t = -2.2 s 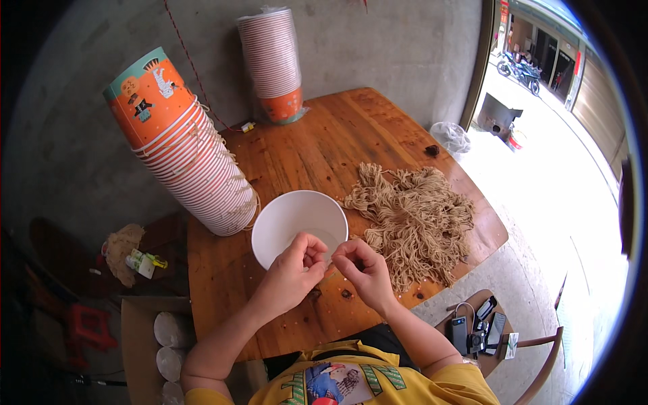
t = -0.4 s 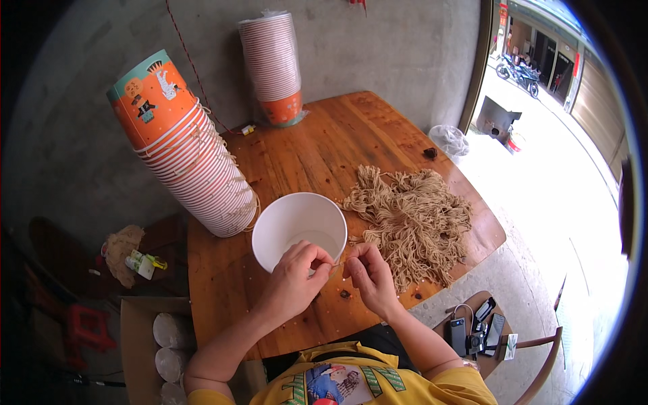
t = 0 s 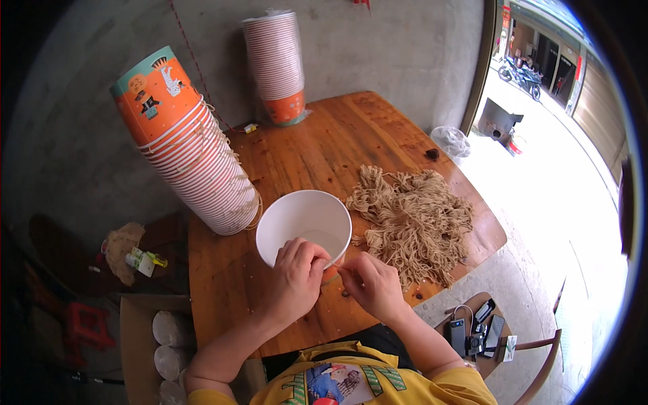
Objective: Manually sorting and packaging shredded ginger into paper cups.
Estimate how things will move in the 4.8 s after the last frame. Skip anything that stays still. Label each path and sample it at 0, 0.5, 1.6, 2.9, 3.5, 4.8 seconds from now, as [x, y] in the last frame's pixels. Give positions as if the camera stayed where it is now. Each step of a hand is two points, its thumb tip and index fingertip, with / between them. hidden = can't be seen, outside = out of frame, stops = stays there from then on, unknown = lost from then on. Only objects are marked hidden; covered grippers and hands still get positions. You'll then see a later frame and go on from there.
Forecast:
orange paper bucket with white interior: [304, 232] [304, 233] [305, 236] [287, 269] [264, 255] [269, 256]
single piece of tan twine: [336, 267] [335, 261] [330, 269] [272, 257] [247, 225] [265, 226]
left hand: [318, 256]/[317, 253] [317, 267]/[319, 254] [326, 281]/[325, 271] [317, 303]/[308, 277] [259, 278]/[263, 260] [273, 282]/[276, 266]
right hand: [343, 271]/[349, 269] [346, 262]/[348, 257] [334, 265]/[337, 260] [396, 219]/[388, 227] [304, 280]/[291, 270] [303, 274]/[299, 268]

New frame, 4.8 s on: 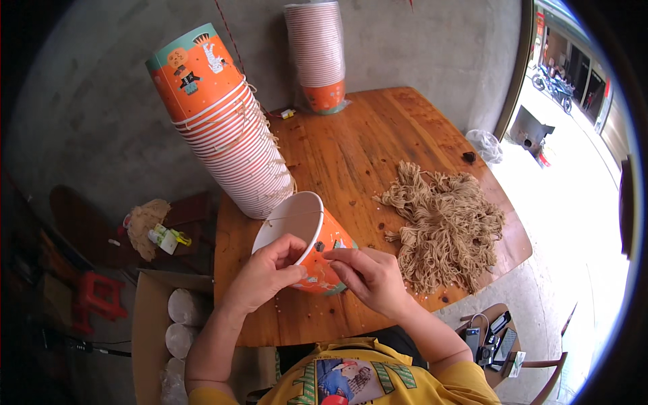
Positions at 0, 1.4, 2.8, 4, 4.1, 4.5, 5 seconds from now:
orange paper bucket with white interior: [304, 244] [304, 244] [333, 250] stops
single piece of tan twine: [304, 214] [307, 219] [357, 237] [345, 241] [345, 241] [344, 239] [342, 233]
left hand: [306, 271]/[310, 255] [315, 274]/[321, 247] [374, 257]/[373, 253] [378, 254]/[380, 255] [377, 253]/[378, 253] [372, 257]/[373, 254] [373, 267]/[371, 251]
right hand: [337, 266]/[335, 260] [333, 268]/[338, 263] [383, 265]/[390, 257] [377, 276]/[385, 267] [379, 276]/[384, 265] [384, 273]/[382, 262] [380, 266]/[387, 261]

